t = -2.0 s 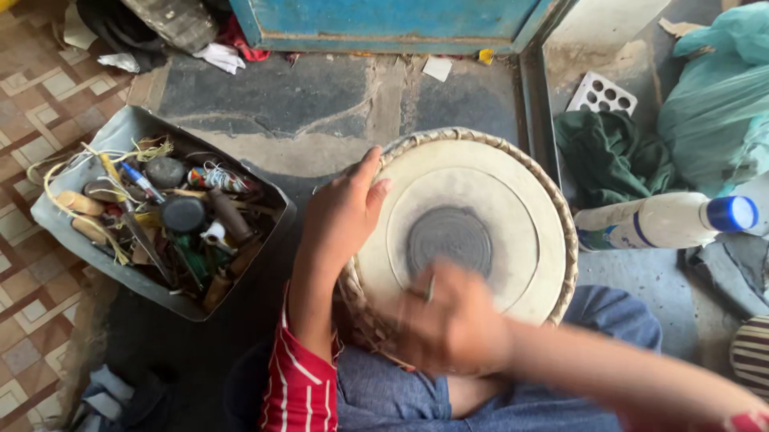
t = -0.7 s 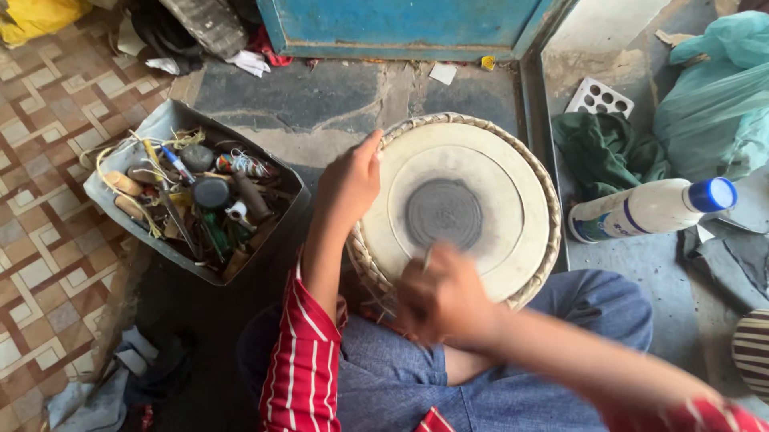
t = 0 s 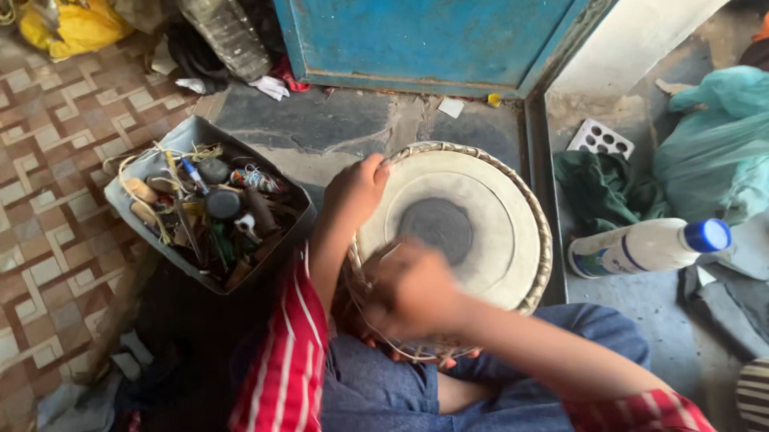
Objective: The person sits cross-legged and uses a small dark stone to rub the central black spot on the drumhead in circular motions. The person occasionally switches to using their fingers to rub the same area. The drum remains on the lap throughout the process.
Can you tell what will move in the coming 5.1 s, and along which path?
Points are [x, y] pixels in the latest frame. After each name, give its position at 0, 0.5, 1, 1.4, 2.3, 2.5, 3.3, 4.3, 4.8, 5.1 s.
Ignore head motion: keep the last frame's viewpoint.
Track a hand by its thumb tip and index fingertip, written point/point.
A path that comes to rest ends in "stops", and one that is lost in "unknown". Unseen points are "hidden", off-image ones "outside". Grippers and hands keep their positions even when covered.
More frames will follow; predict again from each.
tabla drum with black central spot: [448, 244] [449, 253] [455, 249] [458, 247] [446, 242] [451, 247] [457, 250] [463, 250] stops
small dark rubbing stone: [377, 296] [441, 170] [427, 223] [415, 269] [465, 169] [426, 255] hidden hidden hidden hidden
left hand: [390, 159]/[382, 158] [385, 207]/[363, 175] [389, 203]/[372, 170] [392, 196]/[379, 160] [388, 176]/[372, 147] [387, 190]/[372, 161] [394, 196]/[381, 166] stops
right hand: [375, 292]/[363, 273] [422, 203]/[439, 174] [419, 262]/[426, 241] [424, 243]/[418, 213] [437, 183]/[440, 152] [420, 252]/[425, 219] [435, 232]/[444, 199] [454, 215]/[454, 195] [463, 202]/[473, 176] [465, 218]/[470, 189]

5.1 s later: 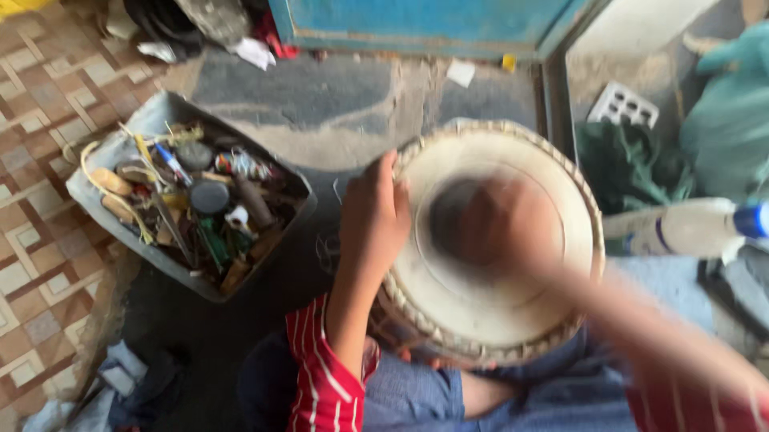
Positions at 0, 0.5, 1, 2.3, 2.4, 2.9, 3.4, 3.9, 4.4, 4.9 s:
tabla drum with black central spot: [485, 242] [488, 241] [479, 243] [477, 241] [477, 242] [481, 236] [459, 242] [465, 244] stops
small dark rubbing stone: hidden hidden hidden [503, 144] [505, 159] [512, 245] [426, 268] [489, 141] [481, 169] [473, 198]
left hand: [405, 181]/[392, 151] [405, 180]/[392, 152] [396, 178]/[385, 154] [397, 179]/[382, 152] [396, 179]/[380, 151] [404, 198]/[375, 164] [386, 180]/[356, 142] [402, 200]/[374, 152] [406, 199]/[380, 148] [416, 201]/[401, 138]
right hand: [482, 202]/[488, 169] [479, 209]/[484, 174] [453, 216]/[457, 178] [462, 187]/[480, 147] [443, 252]/[448, 210] [473, 254]/[482, 229] [424, 271]/[424, 239] [451, 179]/[471, 159] [429, 279]/[428, 246] [436, 235]/[466, 169]

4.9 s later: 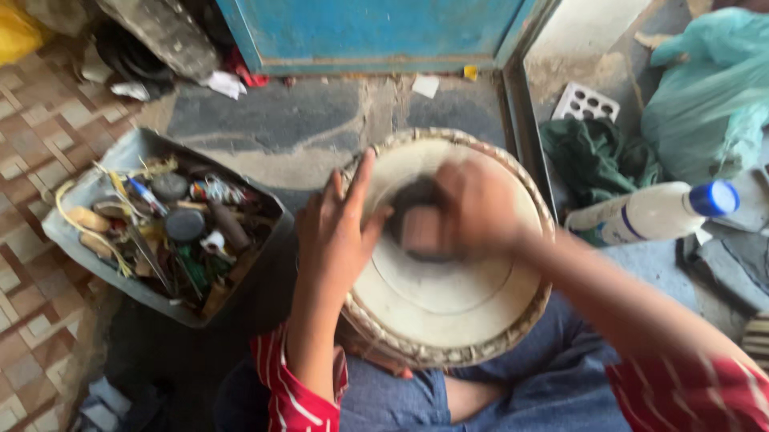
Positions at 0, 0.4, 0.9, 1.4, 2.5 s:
tabla drum with black central spot: [442, 247] [440, 248] [435, 243] [426, 231] [443, 247]
small dark rubbing stone: [442, 202] [449, 156] [437, 214] [408, 316] [452, 161]
left hand: [388, 210]/[365, 150] [381, 211]/[354, 158] [367, 208]/[331, 164] [368, 164]/[340, 126] [368, 213]/[328, 187]
right hand: [410, 241]/[433, 175] [395, 304]/[396, 243] [423, 245]/[439, 205] [388, 303]/[399, 284] [428, 256]/[445, 210]

